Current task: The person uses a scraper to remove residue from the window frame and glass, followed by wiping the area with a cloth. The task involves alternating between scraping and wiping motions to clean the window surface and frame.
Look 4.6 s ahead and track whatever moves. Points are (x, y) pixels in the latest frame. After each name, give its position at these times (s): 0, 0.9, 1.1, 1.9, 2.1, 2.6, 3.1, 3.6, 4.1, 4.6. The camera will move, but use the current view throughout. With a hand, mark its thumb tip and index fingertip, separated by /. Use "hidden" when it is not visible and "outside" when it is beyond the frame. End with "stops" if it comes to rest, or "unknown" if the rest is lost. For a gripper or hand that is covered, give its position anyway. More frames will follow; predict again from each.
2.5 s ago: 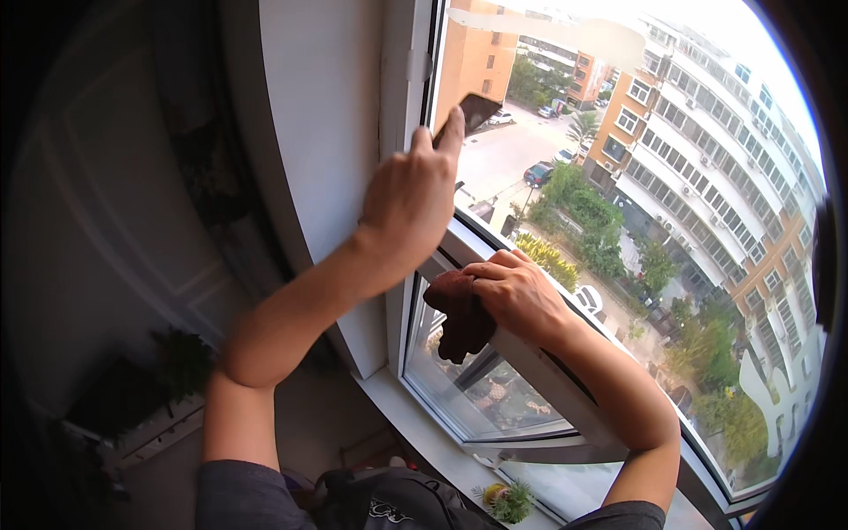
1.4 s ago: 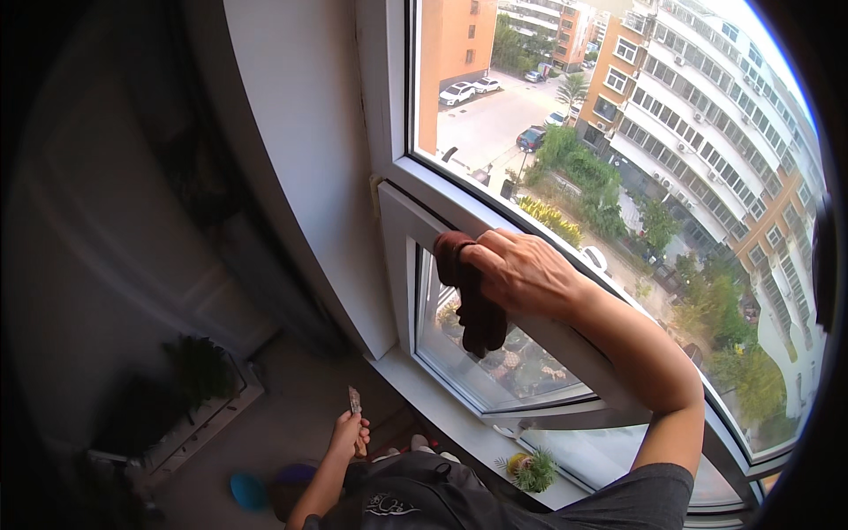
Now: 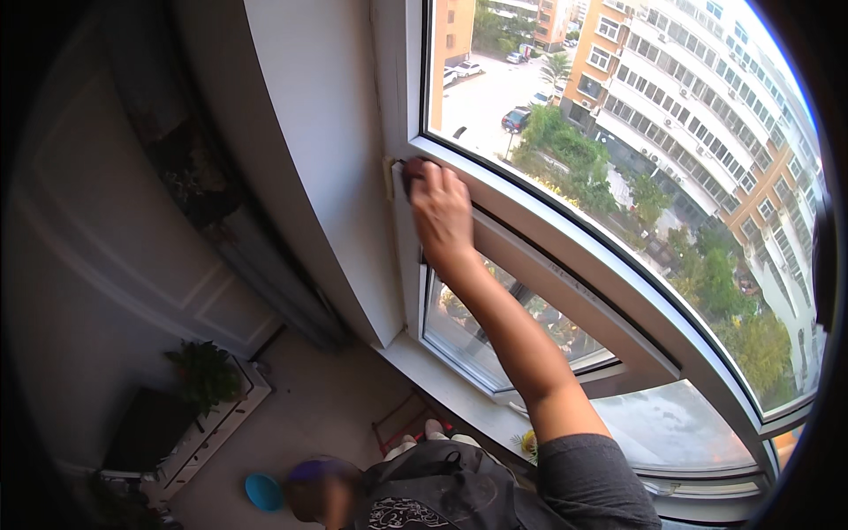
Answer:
metal scraper with wooden handle: hidden (333, 320) (369, 236) (448, 22) (446, 13) (443, 13) (466, 15) (477, 7) (482, 36) (485, 9)
brown cloth: (416, 176) (480, 275) (525, 273) (515, 279) (512, 276) stops
left hand: (336, 477)/(339, 479) (338, 346)/(334, 323) (364, 268)/(365, 236) (416, 69)/(444, 24) (414, 59)/(439, 18) (407, 54)/(431, 15) (422, 76)/(461, 22) (427, 58)/(477, 13) (433, 90)/(475, 42) (436, 66)/(478, 14)
right hand: (427, 196)/(425, 187) (502, 266)/(488, 258) (542, 249)/(521, 240) (532, 259)/(513, 251) (529, 256)/(512, 249) (527, 253)/(511, 247) (527, 251)/(510, 244) (524, 249)/(508, 243) stops

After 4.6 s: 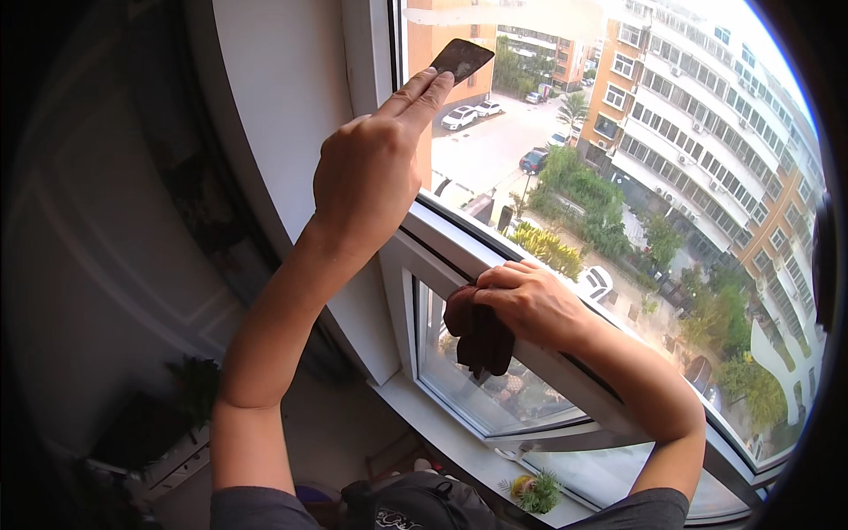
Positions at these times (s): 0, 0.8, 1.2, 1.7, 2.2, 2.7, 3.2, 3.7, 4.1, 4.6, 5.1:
metal scraper with wooden handle: (450, 70) (443, 69) (422, 87) (439, 68) (425, 81) (440, 66) (441, 86) (445, 84) (427, 36) (438, 48) (447, 55)
left hand: (403, 132)/(442, 77) (377, 128)/(438, 79) (362, 136)/(418, 92) (374, 126)/(433, 79) (372, 131)/(425, 82) (382, 138)/(430, 82) (399, 152)/(433, 93) (400, 145)/(434, 97) (403, 99)/(420, 51) (414, 111)/(423, 70) (409, 104)/(424, 57)
right hand: (496, 308)/(477, 299) (494, 311)/(474, 304) (492, 310)/(472, 301) (492, 312)/(471, 303) (489, 312)/(467, 303) (489, 313)/(462, 303) (486, 310)/(464, 302) (487, 311)/(460, 300) (485, 307)/(458, 297) stops

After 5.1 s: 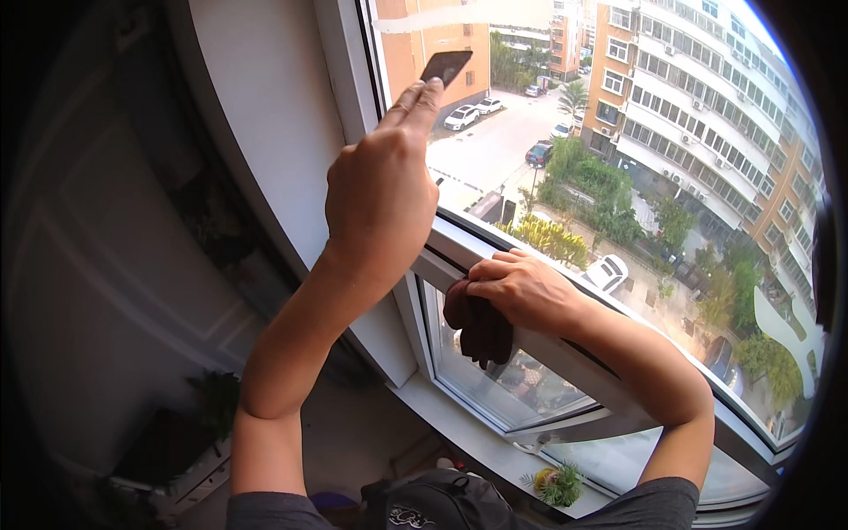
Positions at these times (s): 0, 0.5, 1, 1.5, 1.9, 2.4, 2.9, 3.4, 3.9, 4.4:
metal scraper with wooden handle: (439, 76) (438, 73) (427, 62) (435, 85) (432, 75) (424, 76) (418, 56) (430, 60) (425, 57) (417, 49)
left hand: (408, 125)/(417, 79) (406, 137)/(428, 83) (402, 132)/(412, 75) (403, 154)/(419, 93) (395, 147)/(420, 83) (395, 150)/(412, 87) (391, 124)/(409, 64) (409, 117)/(417, 66) (395, 124)/(414, 71) (390, 111)/(406, 58)

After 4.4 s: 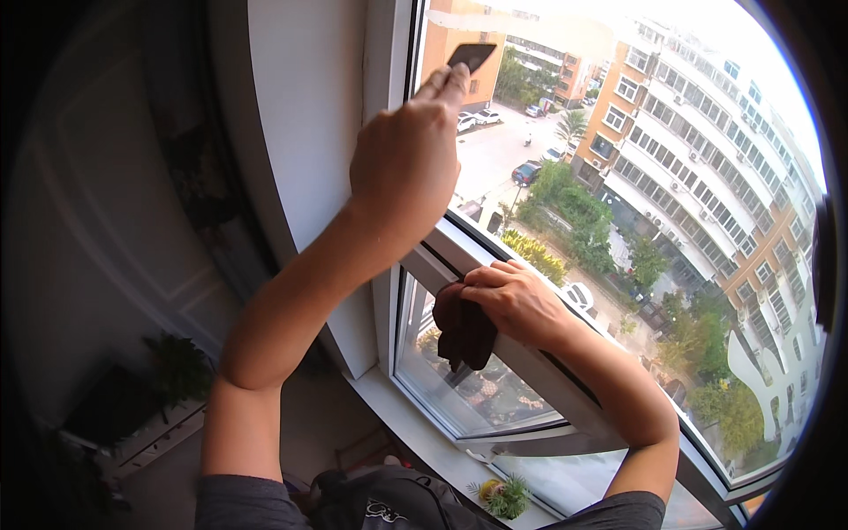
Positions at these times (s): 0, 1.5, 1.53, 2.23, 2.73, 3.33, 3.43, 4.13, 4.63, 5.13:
metal scraper with wooden handle: (466, 62) (270, 414) (270, 416) (264, 420) (258, 383) (319, 324) (341, 315) (559, 176) (599, 95) (536, 58)
brown cloth: (464, 327) (374, 329) (393, 328) (320, 261) (295, 386) (356, 355) (366, 348) (334, 227) (317, 175) (322, 177)
left hand: (426, 116)/(452, 67) (279, 423)/(289, 420) (280, 424)/(289, 421) (268, 424)/(285, 440) (253, 378)/(274, 390) (314, 339)/(346, 342) (335, 332)/(367, 335) (349, 162)/(368, 145) (326, 92)/(334, 80) (329, 93)/(337, 83)
right hand: (484, 304)/(464, 295) (392, 310)/(377, 292) (413, 316)/(399, 297) (341, 264)/(329, 253) (305, 380)/(296, 375) (335, 382)/(347, 363) (349, 374)/(359, 361) (569, 213)/(575, 165) (618, 132)/(601, 103) (550, 75)/(542, 71)

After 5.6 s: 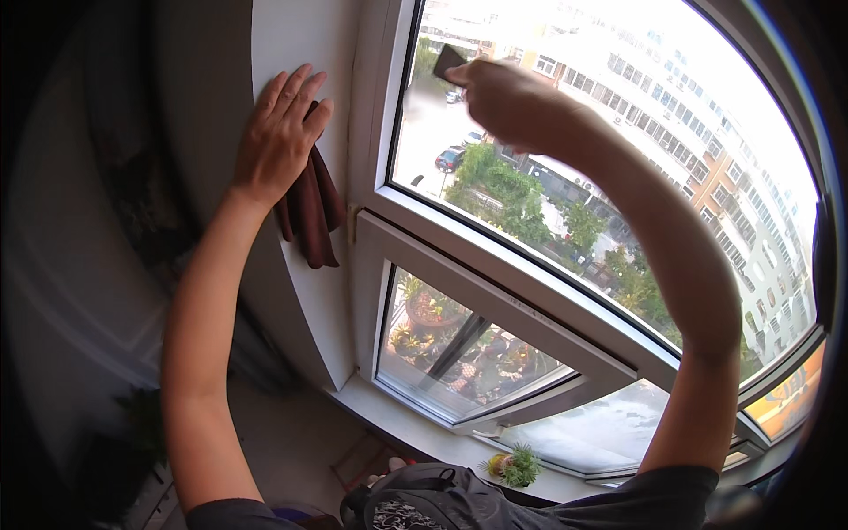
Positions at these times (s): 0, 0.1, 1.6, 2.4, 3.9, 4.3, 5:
metal scraper with wooden handle: (456, 69) (423, 136) (520, 237) (546, 228) (539, 231) stops
brown cloth: (311, 204) (299, 206) (441, 98) (506, 149) (518, 145) (529, 155) (400, 158)
left hand: (313, 113)/(323, 99) (305, 116)/(315, 96) (482, 63)/(492, 51) (524, 65)/(541, 55) (531, 66)/(539, 46) (550, 97)/(567, 73) (390, 87)/(391, 56)
right hand: (472, 102)/(464, 93) (447, 165)/(432, 139) (535, 273)/(520, 243) (555, 263)/(544, 230) (547, 270)/(541, 239) stops

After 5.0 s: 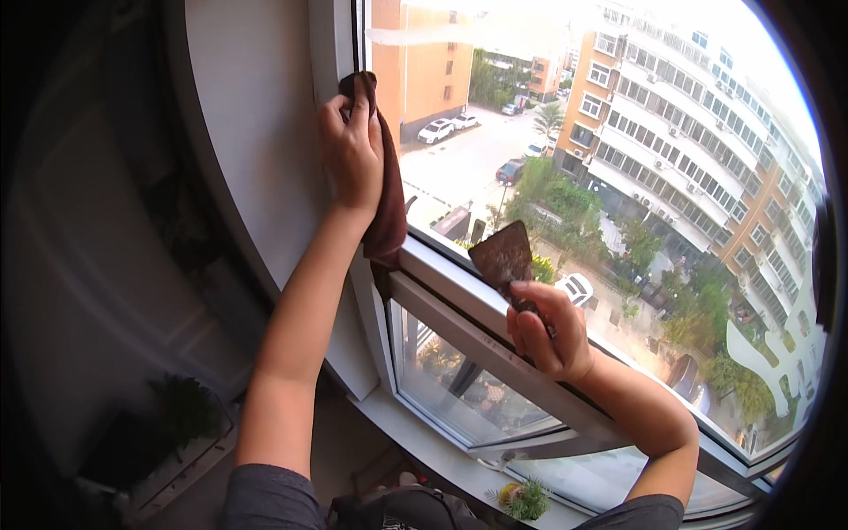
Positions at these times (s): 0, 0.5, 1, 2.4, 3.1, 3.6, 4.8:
metal scraper with wooden handle: (513, 278) (524, 263) (533, 261) (439, 441) (435, 443) (493, 456) (544, 466)
brown cloth: (383, 185) (376, 211) (454, 335) (368, 415) (335, 417) (402, 393) (441, 309)
left hand: (370, 113)/(365, 82) (387, 226)/(384, 218) (500, 338)/(517, 329) (334, 399)/(348, 393) (317, 395)/(326, 391) (386, 399)/(398, 385) (445, 323)/(450, 318)
right hand: (521, 320)/(513, 287) (529, 305)/(521, 266) (535, 301)/(531, 264) (440, 463)/(439, 458) (431, 466)/(432, 465) (481, 477)/(479, 470) (552, 475)/(537, 450)

